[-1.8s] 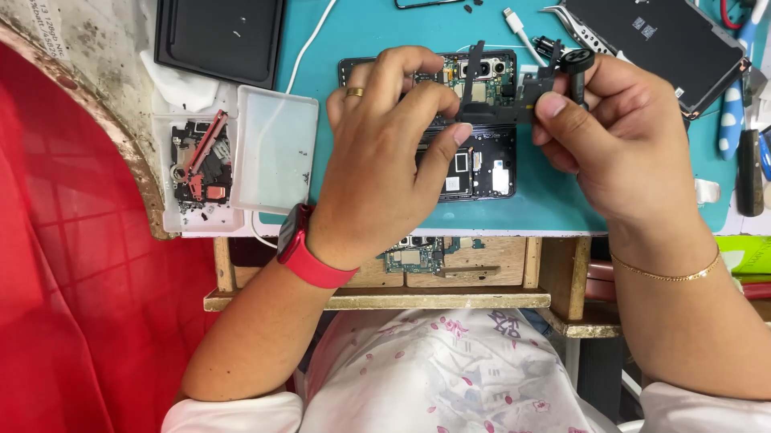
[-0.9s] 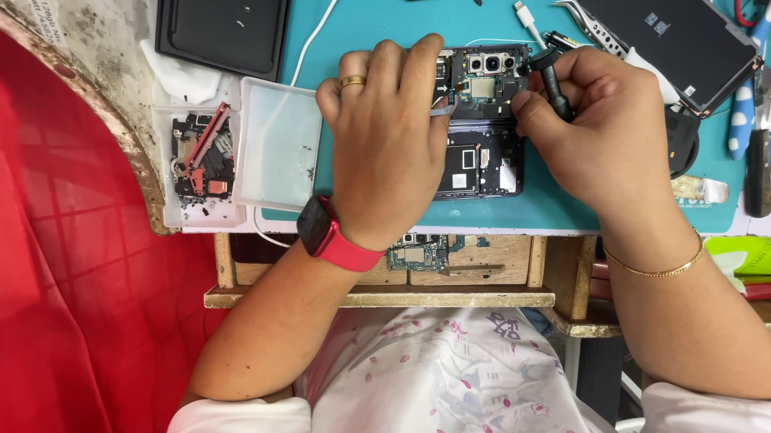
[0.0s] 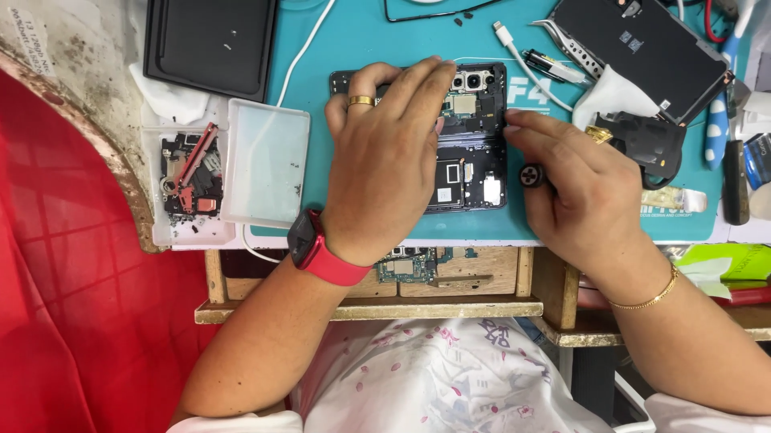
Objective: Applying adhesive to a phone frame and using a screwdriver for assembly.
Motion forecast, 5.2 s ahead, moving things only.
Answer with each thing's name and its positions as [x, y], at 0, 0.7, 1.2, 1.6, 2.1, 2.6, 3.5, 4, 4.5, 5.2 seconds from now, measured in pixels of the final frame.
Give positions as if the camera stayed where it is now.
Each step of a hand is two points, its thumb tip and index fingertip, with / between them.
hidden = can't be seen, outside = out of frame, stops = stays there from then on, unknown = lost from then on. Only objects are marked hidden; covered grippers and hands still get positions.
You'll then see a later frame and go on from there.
black precision screwdriver: [532, 177] [517, 182] [508, 177] [532, 158] [515, 131] [522, 132] [522, 131] [539, 118] [535, 172] [518, 173]
left hand: [424, 123]/[453, 67] [426, 119]/[455, 68] [427, 119]/[456, 71] [427, 142]/[469, 122] [431, 145]/[465, 126] [433, 147]/[465, 127] [432, 147]/[461, 124] [430, 147]/[461, 122] [417, 150]/[462, 124] [422, 155]/[466, 123]
right hand: [553, 167]/[510, 134] [544, 172]/[504, 146] [535, 164]/[503, 139] [546, 161]/[512, 137] [552, 130]/[506, 69] [553, 127]/[510, 76] [551, 125]/[509, 74] [566, 123]/[511, 75] [573, 162]/[507, 118] [553, 150]/[497, 118]

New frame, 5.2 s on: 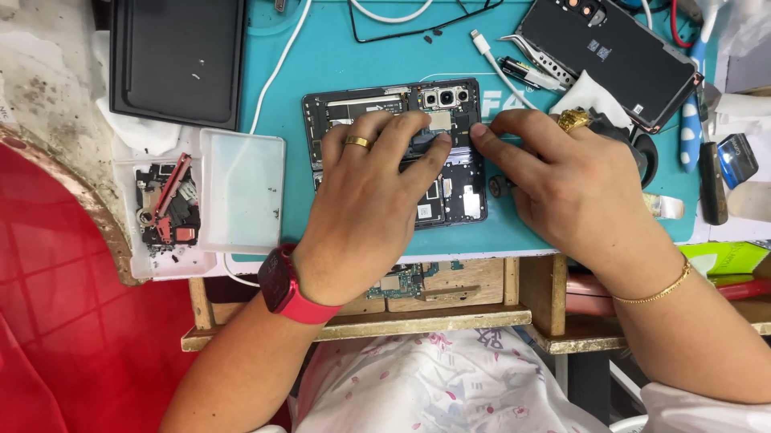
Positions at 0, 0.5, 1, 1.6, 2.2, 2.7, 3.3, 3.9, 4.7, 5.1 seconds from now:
black precision screwdriver: [499, 186] [496, 178] [518, 194] [506, 196] [504, 204] [506, 203] [497, 205] [488, 206] [571, 182] [733, 96]
flat black wireless charging coil sheet: [617, 133] [617, 133] [617, 133] [617, 133] [617, 133] [617, 133] [617, 133] [617, 133] [631, 135] [635, 136]
left hand: [402, 173]/[443, 140] [397, 172]/[447, 139] [397, 174]/[449, 140] [395, 174]/[441, 140] [387, 149]/[419, 99] [390, 148]/[391, 87] [404, 146]/[388, 94] [399, 155]/[422, 119] [396, 158]/[434, 124] [383, 173]/[446, 132]
right hand: [532, 161]/[475, 132] [531, 169]/[476, 103] [550, 175]/[484, 135] [535, 158]/[462, 135] [532, 160]/[455, 141] [524, 146]/[457, 140] [505, 170]/[432, 147] [524, 174]/[440, 143] [573, 145]/[513, 122] outside/[740, 33]

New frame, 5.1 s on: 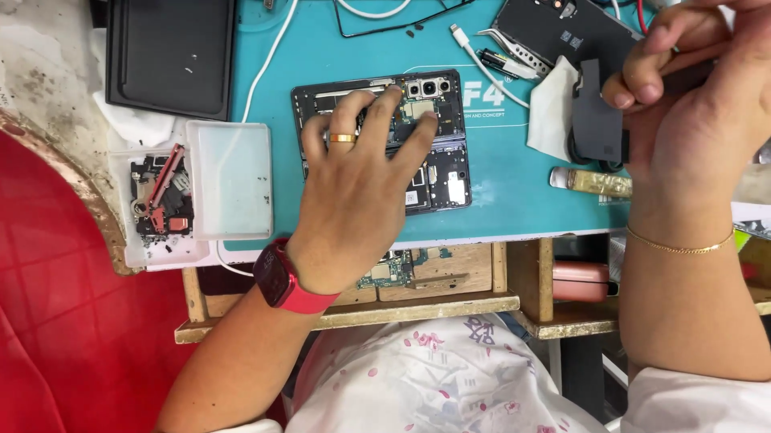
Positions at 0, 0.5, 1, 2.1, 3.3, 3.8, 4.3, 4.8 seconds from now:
black precision screwdriver: [687, 78] [703, 125] [714, 99] [466, 188] [449, 199] [440, 195] [453, 197] [444, 197]
flat black wireless charging coil sheet: [598, 115] [603, 126] [577, 44] [512, 47] stops
left hand: [367, 161]/[425, 120] [619, 170]/[600, 67] [532, 33]/[558, 0] [367, 153]/[384, 152] [367, 149]/[380, 125] [345, 145]/[358, 132] [355, 151]/[384, 120] [348, 142]/[369, 107]
right hand: [768, 8]/[690, 21] outside/[738, 72] [674, 58]/[644, 66] [497, 162]/[464, 154] [470, 156]/[438, 161] [474, 162]/[435, 161] [474, 155]/[446, 162] [474, 164]/[446, 163]

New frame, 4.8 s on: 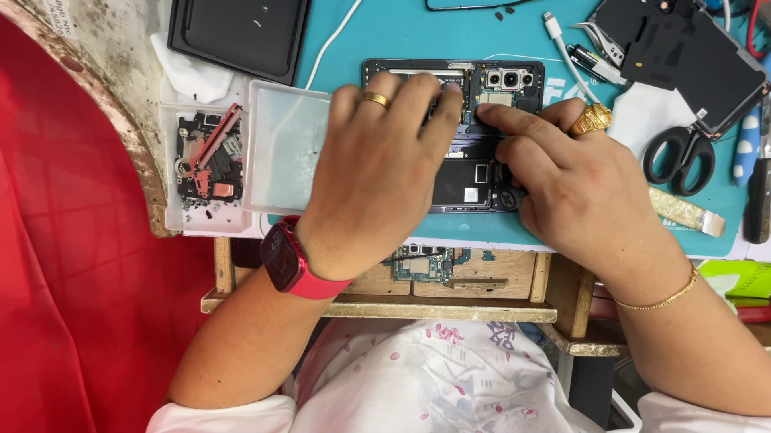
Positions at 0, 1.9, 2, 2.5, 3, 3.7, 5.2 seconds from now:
black precision screwdriver: [510, 198] [580, 17] [593, 37] [584, 48] [565, 150] [630, 137] [345, 111]
left hand: [424, 127]/[453, 90] [441, 152]/[471, 109] [448, 155]/[471, 119] [450, 161]/[475, 132] [452, 163]/[476, 130] [508, 231]/[510, 237] [547, 324]/[515, 305]
right hand: [550, 168]/[519, 162] [560, 44]/[598, 50] [562, 55]/[584, 59] [572, 61]/[579, 58] [599, 140]/[567, 140] [604, 142]/[558, 100] [336, 111]/[348, 71]

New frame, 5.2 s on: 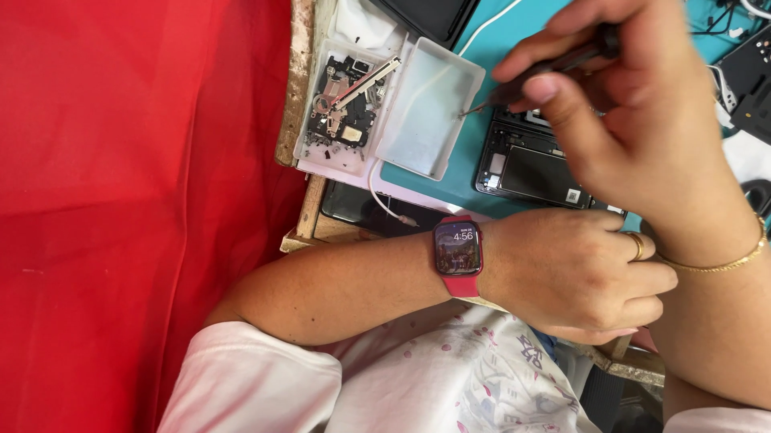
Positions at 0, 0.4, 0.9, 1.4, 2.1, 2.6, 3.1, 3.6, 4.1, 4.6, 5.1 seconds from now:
black precision screwdriver: [548, 72] outside [753, 185] [764, 182] [768, 179] [765, 179] [762, 177] [765, 178] outside [737, 147] [718, 123]
left hand: [647, 317]/[613, 297] [639, 147]/[651, 121] [637, 174]/[628, 147] [634, 167]/[614, 165] [638, 161]/[616, 165] [636, 165]/[616, 162] [637, 161]/[616, 165] [638, 167]/[616, 164] [624, 147]/[611, 147] [616, 130]/[606, 128] [614, 130]/[603, 127]
right hand: [537, 71]/[573, 36] outside [764, 190]/outside outside outside outside outside outside outside [727, 152]/outside [713, 130]/[746, 104]

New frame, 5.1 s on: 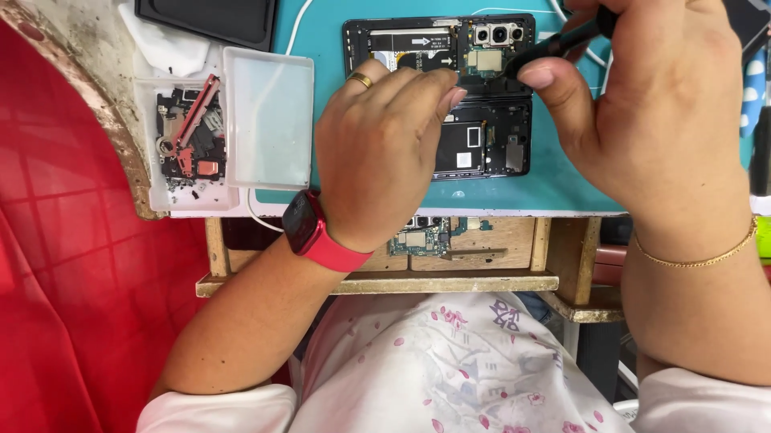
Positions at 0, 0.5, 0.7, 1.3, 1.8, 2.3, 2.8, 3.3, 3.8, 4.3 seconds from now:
black precision screwdriver: [557, 46] [555, 47] [564, 53] [600, 102] [591, 103] [594, 104] [639, 62] [604, 48] stops
left hand: [458, 85]/[451, 83] [464, 89]/[456, 90] [471, 96]/[459, 98] [480, 105]/[467, 104] [481, 107]/[468, 108] [482, 106]/[467, 105] [478, 100]/[462, 105] stops
right hand: [546, 57]/[585, 12] [537, 59]/[561, 10] [545, 64]/[589, 22] [586, 114]/[668, 74] [578, 117]/[655, 78] [583, 116]/[662, 79] [617, 73]/[702, 6] [568, 62]/[648, 6] [581, 52]/[622, 16] [580, 57]/[642, 8]

